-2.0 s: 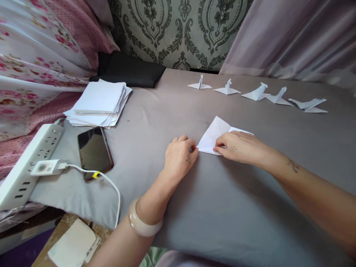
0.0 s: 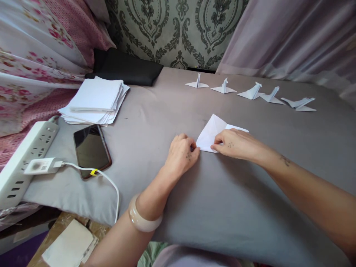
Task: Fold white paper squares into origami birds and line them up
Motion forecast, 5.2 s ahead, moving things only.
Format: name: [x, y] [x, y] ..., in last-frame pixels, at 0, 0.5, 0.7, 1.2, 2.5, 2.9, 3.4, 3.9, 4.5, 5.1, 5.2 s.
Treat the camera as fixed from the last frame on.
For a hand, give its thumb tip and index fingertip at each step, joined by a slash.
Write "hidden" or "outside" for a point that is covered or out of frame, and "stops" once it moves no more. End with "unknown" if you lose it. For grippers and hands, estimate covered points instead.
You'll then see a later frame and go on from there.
partly folded white paper square: [216, 134] [215, 134] [214, 134] [213, 133] [214, 134] [217, 137] [220, 136] [213, 134] [212, 131] stops
left hand: [197, 148]/[196, 151] [195, 148]/[194, 148] [191, 148]/[193, 146] [191, 150]/[195, 147] [192, 147]/[193, 147] [197, 153]/[203, 158] [201, 158]/[207, 156] [197, 155]/[207, 157] [192, 150]/[195, 148] [187, 148]/[193, 149] [189, 148]/[193, 149]
right hand: [215, 146]/[220, 151] [215, 146]/[219, 149] [215, 146]/[219, 150] [214, 146]/[219, 150] [215, 147]/[222, 150] [217, 139]/[219, 140] [231, 149]/[227, 150] [212, 145]/[212, 151] [201, 145]/[207, 151] [202, 145]/[206, 151] [206, 145]/[206, 151]

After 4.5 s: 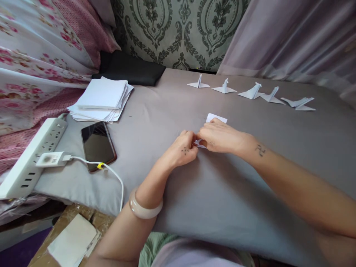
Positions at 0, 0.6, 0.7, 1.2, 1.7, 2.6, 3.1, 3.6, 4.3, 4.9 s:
partly folded white paper square: [212, 128] [211, 127] [211, 127] [209, 132] [212, 132] [211, 132] [210, 131] [212, 133] [235, 140] [226, 142]
left hand: [194, 147]/[196, 145] [189, 144]/[194, 145] [190, 145]/[194, 146] [193, 144]/[194, 146] [193, 145]/[194, 147] [185, 136]/[186, 140] [186, 136]/[186, 141] [190, 137]/[190, 140] [228, 165]/[235, 154] [207, 152]/[222, 149]
right hand: [202, 141]/[208, 148] [203, 141]/[207, 147] [207, 141]/[207, 147] [202, 136]/[194, 134] [209, 158]/[206, 149] [197, 162]/[197, 147] [188, 162]/[191, 143] [202, 167]/[206, 151] [259, 146]/[250, 135] [245, 148]/[236, 138]

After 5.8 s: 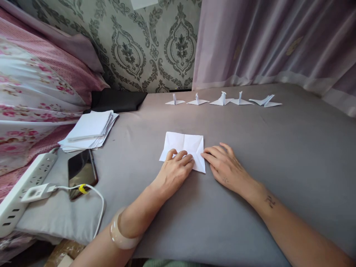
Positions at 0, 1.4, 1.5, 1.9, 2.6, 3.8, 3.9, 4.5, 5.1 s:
partly folded white paper square: [184, 150] [183, 152] [182, 152] [180, 146] [177, 143] [178, 142] [179, 142] [182, 139] [183, 138]
left hand: [191, 165]/[193, 164] [196, 170]/[194, 170] [195, 170]/[195, 171] [192, 164]/[191, 165] [191, 157]/[190, 159] [188, 157]/[187, 161] [188, 157]/[188, 162] [190, 149]/[188, 155] [191, 145]/[190, 150]
right hand: [214, 160]/[201, 158] [214, 170]/[205, 173] [215, 173]/[207, 176] [207, 163]/[204, 164] [204, 159]/[202, 161] [211, 159]/[203, 156] [208, 159]/[202, 156] [204, 156]/[203, 161] [205, 156]/[203, 160]

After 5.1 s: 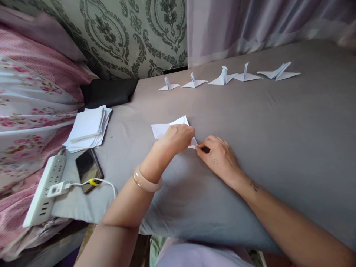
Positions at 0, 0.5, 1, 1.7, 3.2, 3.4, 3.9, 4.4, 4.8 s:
left hand: [186, 138]/[186, 143] [186, 139]/[186, 143] [186, 141]/[184, 145] [183, 143]/[178, 148] [181, 140]/[181, 140] [177, 140]/[177, 136] [173, 137]/[173, 139] stops
right hand: [201, 147]/[199, 152] [201, 148]/[199, 151] [199, 149]/[195, 152] [196, 159]/[193, 152] [191, 159]/[188, 147] [190, 158]/[187, 147] [184, 158]/[184, 145] [182, 161]/[182, 144] [181, 160]/[179, 145]

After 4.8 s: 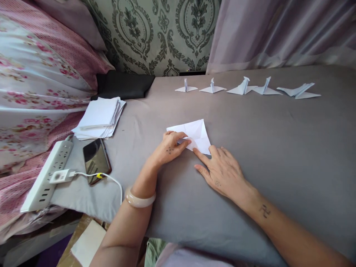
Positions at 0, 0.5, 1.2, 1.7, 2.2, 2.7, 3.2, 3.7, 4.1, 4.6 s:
partly folded white paper square: [192, 135] [193, 137] [196, 141] [198, 140] [193, 140] [190, 139] stops
left hand: [190, 141]/[188, 143] [188, 144]/[189, 142] [174, 153]/[190, 155] [164, 156]/[176, 152] [176, 156]/[179, 155] [177, 154]/[179, 155] [177, 153]/[179, 155] [177, 153]/[178, 156] [176, 153]/[177, 157] [177, 153]/[176, 153]
right hand: [197, 165]/[195, 149] [209, 165]/[211, 160] [213, 161]/[204, 149] [202, 158]/[203, 160] [196, 152]/[202, 155] [197, 151]/[201, 153] [194, 152]/[197, 152] [191, 153]/[197, 153] stops

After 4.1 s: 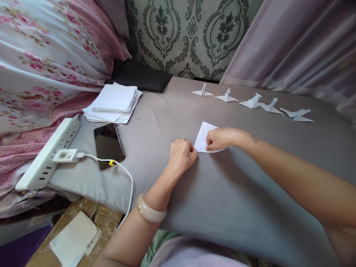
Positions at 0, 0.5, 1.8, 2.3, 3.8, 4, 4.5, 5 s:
left hand: [193, 150]/[192, 154] [193, 150]/[192, 150] [214, 162]/[210, 150] [214, 162]/[212, 150] [211, 163]/[206, 155] [203, 162]/[200, 155] [196, 152]/[196, 152] [195, 149]/[193, 151]
right hand: [210, 150]/[211, 150] [208, 151]/[211, 150] [224, 138]/[215, 134] [221, 145]/[218, 144] [215, 155]/[207, 151] [214, 155]/[207, 153] [215, 154]/[208, 153] [207, 161]/[201, 158]

